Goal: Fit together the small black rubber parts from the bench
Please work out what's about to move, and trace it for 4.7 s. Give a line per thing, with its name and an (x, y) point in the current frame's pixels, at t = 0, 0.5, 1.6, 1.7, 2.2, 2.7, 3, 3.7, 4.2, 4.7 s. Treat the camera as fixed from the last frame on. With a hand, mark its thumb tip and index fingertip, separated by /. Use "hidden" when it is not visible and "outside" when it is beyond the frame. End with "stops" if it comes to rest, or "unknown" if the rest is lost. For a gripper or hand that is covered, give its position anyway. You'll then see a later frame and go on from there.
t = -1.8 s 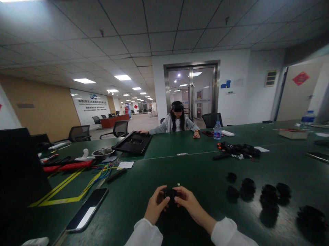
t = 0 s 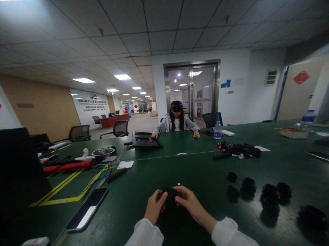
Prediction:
black threaded connector body: (173, 195) (175, 189) (193, 179) (194, 178) (181, 180) (192, 175) (219, 171) (231, 164) (228, 172) (228, 174)
black ring cap: (166, 194) (158, 196) (150, 186) (152, 186) (166, 192) (188, 175) (215, 171) (226, 164) (224, 172) (225, 174)
left hand: (167, 192)/(166, 197) (160, 188)/(162, 195) (153, 187)/(150, 184) (155, 188)/(150, 183) (168, 194)/(167, 189) (164, 191)/(164, 185) stops
right hand: (176, 198)/(174, 189) (180, 191)/(179, 184) (196, 179)/(195, 178) (195, 178)/(195, 177) (187, 178)/(178, 182) (190, 175)/(190, 176) (214, 172)/(218, 174) (229, 166)/(229, 161) (228, 172)/(227, 172) (231, 173)/(229, 173)

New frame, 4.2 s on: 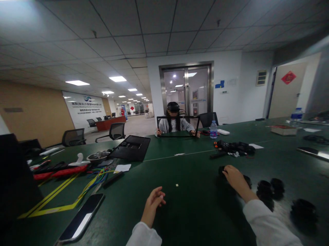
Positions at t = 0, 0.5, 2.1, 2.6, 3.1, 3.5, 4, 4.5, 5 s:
black threaded connector body: (278, 187) (278, 187) hidden hidden (275, 171) (193, 167) (175, 194) (174, 197) (172, 196)
black ring cap: (276, 182) (276, 182) hidden hidden (272, 170) (188, 167) (171, 196) (169, 197) (167, 196)
left hand: (161, 194)/(162, 187) (161, 194)/(163, 188) (161, 194)/(162, 188) (161, 194)/(162, 188) (162, 194)/(163, 188) (162, 195)/(162, 188) (172, 205)/(170, 191) (170, 204)/(169, 193) (168, 198)/(167, 193)

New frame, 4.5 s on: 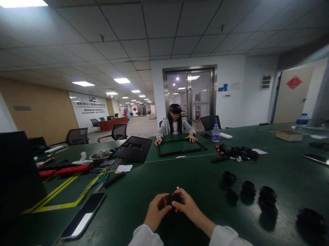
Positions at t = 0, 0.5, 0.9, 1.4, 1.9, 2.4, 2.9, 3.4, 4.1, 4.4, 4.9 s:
left hand: (170, 206)/(170, 195) (169, 200)/(168, 195) (169, 201)/(168, 192) (170, 201)/(168, 196) (168, 199)/(167, 193) (170, 205)/(168, 192) (169, 201)/(167, 192) (170, 204)/(168, 193) (168, 199)/(168, 196) (170, 206)/(168, 193) (170, 202)/(169, 197)

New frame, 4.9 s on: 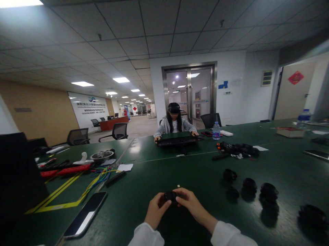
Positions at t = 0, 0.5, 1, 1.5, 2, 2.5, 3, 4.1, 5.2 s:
black threaded connector body: (173, 196) (173, 197) (173, 197) (173, 197) (173, 198) (173, 197) (172, 197) (193, 181) (190, 191)
black ring cap: (168, 196) (168, 197) (168, 196) (168, 197) (168, 197) (167, 197) (160, 200) (145, 191) (166, 195)
left hand: (171, 200)/(170, 196) (171, 203)/(168, 192) (170, 200)/(169, 195) (172, 203)/(168, 192) (170, 199)/(168, 194) (170, 200)/(168, 196) (162, 192)/(165, 201) (143, 189)/(149, 190) (169, 201)/(167, 190)
right hand: (177, 198)/(174, 191) (176, 199)/(173, 192) (176, 200)/(174, 192) (176, 200)/(173, 193) (176, 201)/(173, 194) (176, 201)/(173, 193) (178, 199)/(175, 191) (195, 182)/(192, 182) (187, 183)/(185, 185)

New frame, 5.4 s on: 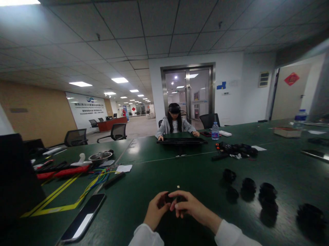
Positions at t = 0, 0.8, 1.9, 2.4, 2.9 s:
black threaded connector body: (179, 200) (179, 202) (282, 214) hidden hidden
black ring cap: (168, 198) (171, 201) (270, 208) hidden hidden
left hand: (170, 203)/(170, 193) (169, 204)/(170, 199) (166, 199)/(167, 194) stops
right hand: (177, 207)/(171, 197) (175, 210)/(174, 201) (281, 218)/(277, 211) (268, 222)/(261, 208) (285, 230)/(264, 214)

